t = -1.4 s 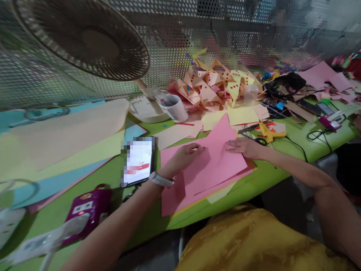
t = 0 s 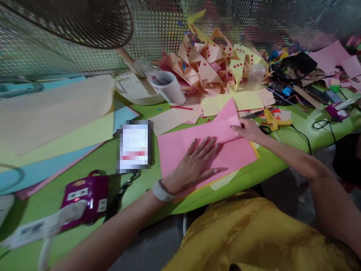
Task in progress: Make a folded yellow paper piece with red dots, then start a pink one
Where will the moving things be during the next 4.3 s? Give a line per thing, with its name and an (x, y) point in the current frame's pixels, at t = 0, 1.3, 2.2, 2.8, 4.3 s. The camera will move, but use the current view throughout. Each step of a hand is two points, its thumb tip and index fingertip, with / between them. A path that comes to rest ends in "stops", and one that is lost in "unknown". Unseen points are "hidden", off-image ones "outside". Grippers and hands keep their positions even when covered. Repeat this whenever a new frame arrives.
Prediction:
left hand: (220, 169)/(222, 144) (204, 160)/(197, 130) (216, 173)/(217, 145) (215, 174)/(217, 145) (207, 176)/(203, 144)
right hand: (230, 126)/(236, 127) (231, 152)/(224, 135) (240, 137)/(230, 125) (222, 171)/(219, 146) (208, 146)/(219, 150)

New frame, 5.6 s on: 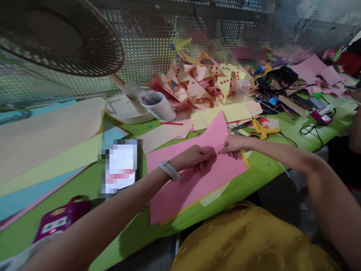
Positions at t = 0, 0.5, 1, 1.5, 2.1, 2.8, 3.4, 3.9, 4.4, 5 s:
yellow glue gun: (262, 130) (262, 130) (262, 130) (260, 131) (274, 118) (277, 120) (277, 117) (279, 121) stops
orange utility knife: (248, 124) (248, 124) (248, 124) (248, 124) (248, 124) (248, 124) (248, 124) hidden hidden (247, 136)
left hand: (220, 155)/(204, 168) (187, 166)/(167, 180) (199, 152)/(198, 145) (211, 166)/(212, 145) (210, 166)/(212, 145) (210, 165)/(212, 146) (213, 164)/(213, 145) (212, 163)/(211, 144) (208, 164)/(208, 145) (209, 166)/(209, 146)
right hand: (217, 156)/(228, 156) (217, 156)/(228, 156) (260, 122)/(257, 121) (270, 137)/(262, 127) (282, 126)/(276, 118) (274, 125)/(274, 118) (270, 123)/(268, 122) unknown

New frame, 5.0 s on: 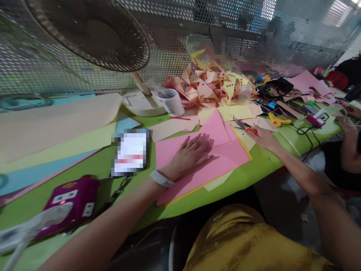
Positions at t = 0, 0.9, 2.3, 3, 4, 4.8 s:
orange utility knife: (248, 129) (241, 131) (241, 145) (233, 146) (233, 146) (225, 151)
left hand: (212, 158)/(213, 141) (212, 158)/(212, 142) (213, 160)/(215, 143) (213, 159)/(213, 141) (205, 147)/(212, 134) (191, 148)/(200, 138)
right hand: (245, 132)/(251, 134) (243, 128)/(252, 126) (242, 144)/(246, 139) (235, 146)/(240, 142) (234, 146)/(239, 141) (229, 150)/(233, 143)

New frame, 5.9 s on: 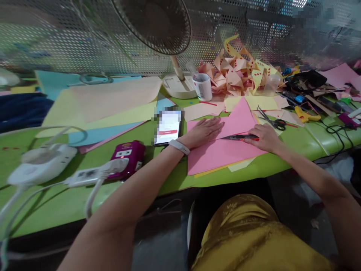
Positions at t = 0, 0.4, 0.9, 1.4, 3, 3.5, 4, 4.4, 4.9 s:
orange utility knife: (243, 137) (237, 137) (237, 138) (233, 138) (271, 111) (272, 112) (273, 114) stops
right hand: (243, 140)/(247, 135) (239, 140)/(244, 136) (240, 140)/(245, 136) (234, 143)/(239, 138) (268, 110)/(272, 113) (246, 115)/(242, 110) (236, 114)/(234, 113) (245, 118)/(236, 120) (243, 133)/(241, 134)

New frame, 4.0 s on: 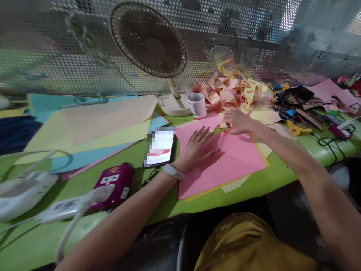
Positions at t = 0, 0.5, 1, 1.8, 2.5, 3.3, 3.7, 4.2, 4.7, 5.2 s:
large pink paper sheet: (221, 160) (221, 154) (220, 162) (217, 166) (216, 161) (216, 162) (217, 162) (211, 161) (213, 161) (216, 160)
left hand: (218, 150)/(214, 134) (202, 147)/(211, 144) (216, 152)/(216, 156) (203, 153)/(191, 159) (233, 167)/(233, 145) (231, 168)/(231, 148) (233, 167)/(232, 147) (232, 168)/(229, 147) (234, 167)/(226, 147) (235, 165)/(226, 146)
right hand: (230, 130)/(228, 129) (239, 135)/(230, 137) (238, 149)/(236, 150) (234, 147)/(237, 148) (234, 148)/(237, 149) (232, 150)/(236, 149) (248, 145)/(252, 145) (228, 171)/(224, 150) (230, 169)/(225, 147) (231, 169)/(226, 147)

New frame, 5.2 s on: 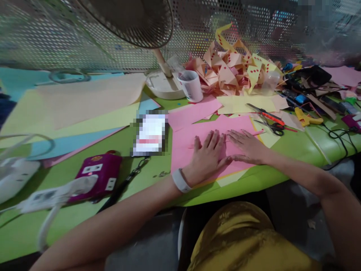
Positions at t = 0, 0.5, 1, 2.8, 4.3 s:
left hand: (234, 157)/(225, 135) (231, 159)/(223, 136) (218, 164)/(199, 139) (227, 138)/(224, 136) (197, 144)/(187, 150)
right hand: (229, 160)/(225, 136) (228, 162)/(224, 136) (228, 161)/(224, 136) (235, 138)/(240, 140) (224, 138)/(239, 138)

